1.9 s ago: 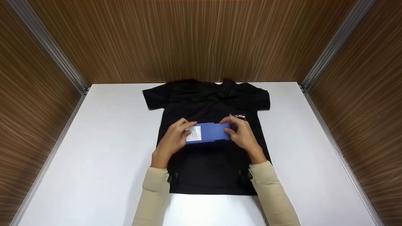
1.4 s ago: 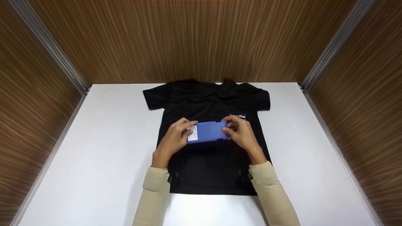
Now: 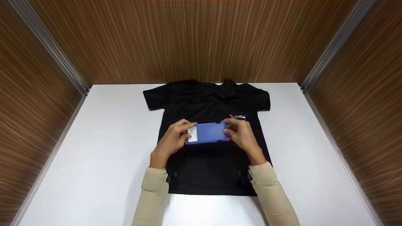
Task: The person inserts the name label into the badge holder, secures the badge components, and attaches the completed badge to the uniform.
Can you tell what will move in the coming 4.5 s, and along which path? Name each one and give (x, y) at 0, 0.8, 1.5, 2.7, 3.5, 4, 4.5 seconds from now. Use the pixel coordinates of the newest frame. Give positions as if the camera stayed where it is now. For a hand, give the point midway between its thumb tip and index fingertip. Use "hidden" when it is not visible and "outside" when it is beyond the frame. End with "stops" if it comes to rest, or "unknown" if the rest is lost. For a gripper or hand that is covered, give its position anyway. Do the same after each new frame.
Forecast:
blue badge back cover: (212, 132) (209, 134) (206, 135) (206, 136) (207, 135) (206, 134) (203, 134)
left hand: (197, 127) (199, 129) (201, 130) (201, 130) (213, 135) (212, 135) (209, 135)
right hand: (226, 126) (223, 127) (221, 129) (222, 130) (219, 129) (221, 126) (242, 117)

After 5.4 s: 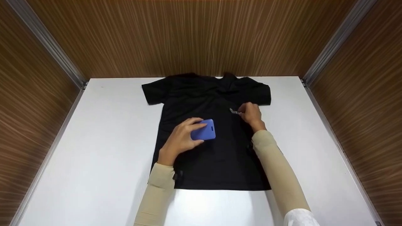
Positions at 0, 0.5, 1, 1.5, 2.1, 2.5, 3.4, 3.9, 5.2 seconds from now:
blue badge holder with name card: (202, 130) (202, 130) (201, 129) (201, 129) (202, 128) (202, 129) (206, 133) (206, 137) (205, 140)
blue badge back cover: (203, 130) (203, 130) (202, 129) (202, 129) (203, 128) (203, 129) (206, 133) (205, 137) (204, 140)
metal badge clip with clear strap: (237, 112) (237, 112) (235, 117) (228, 124) (223, 127) (222, 127) (215, 128) (214, 131) (214, 133)
right hand: (244, 110) (243, 111) (241, 117) (234, 124) (228, 125) (226, 125) (222, 126) (222, 129) (218, 131)

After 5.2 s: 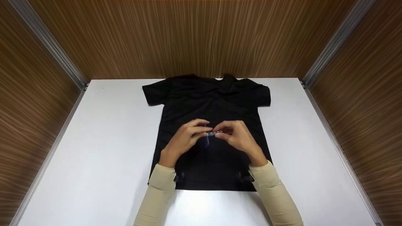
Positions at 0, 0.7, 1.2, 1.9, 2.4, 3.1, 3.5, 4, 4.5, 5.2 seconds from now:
blue badge holder with name card: (205, 141) (205, 141) (205, 141) (205, 142) (204, 142) (202, 143) (202, 142) (200, 145) (198, 147) (198, 147)
blue badge back cover: (204, 141) (205, 141) (205, 141) (205, 142) (204, 142) (202, 143) (202, 142) (200, 145) (198, 147) (198, 147)
left hand: (213, 130) (213, 130) (214, 131) (213, 135) (214, 134) (214, 134) (215, 134) (214, 137) stops

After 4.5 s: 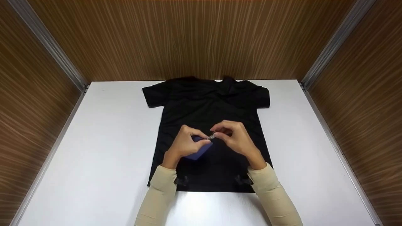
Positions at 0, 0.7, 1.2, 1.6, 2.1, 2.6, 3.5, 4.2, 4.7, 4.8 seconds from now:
blue badge holder with name card: (199, 148) (198, 148) (199, 147) (200, 147) (200, 144) (201, 142) (199, 138) (201, 137) (206, 146) (205, 145)
blue badge back cover: (199, 148) (198, 148) (199, 147) (200, 147) (200, 144) (201, 142) (199, 138) (201, 137) hidden hidden

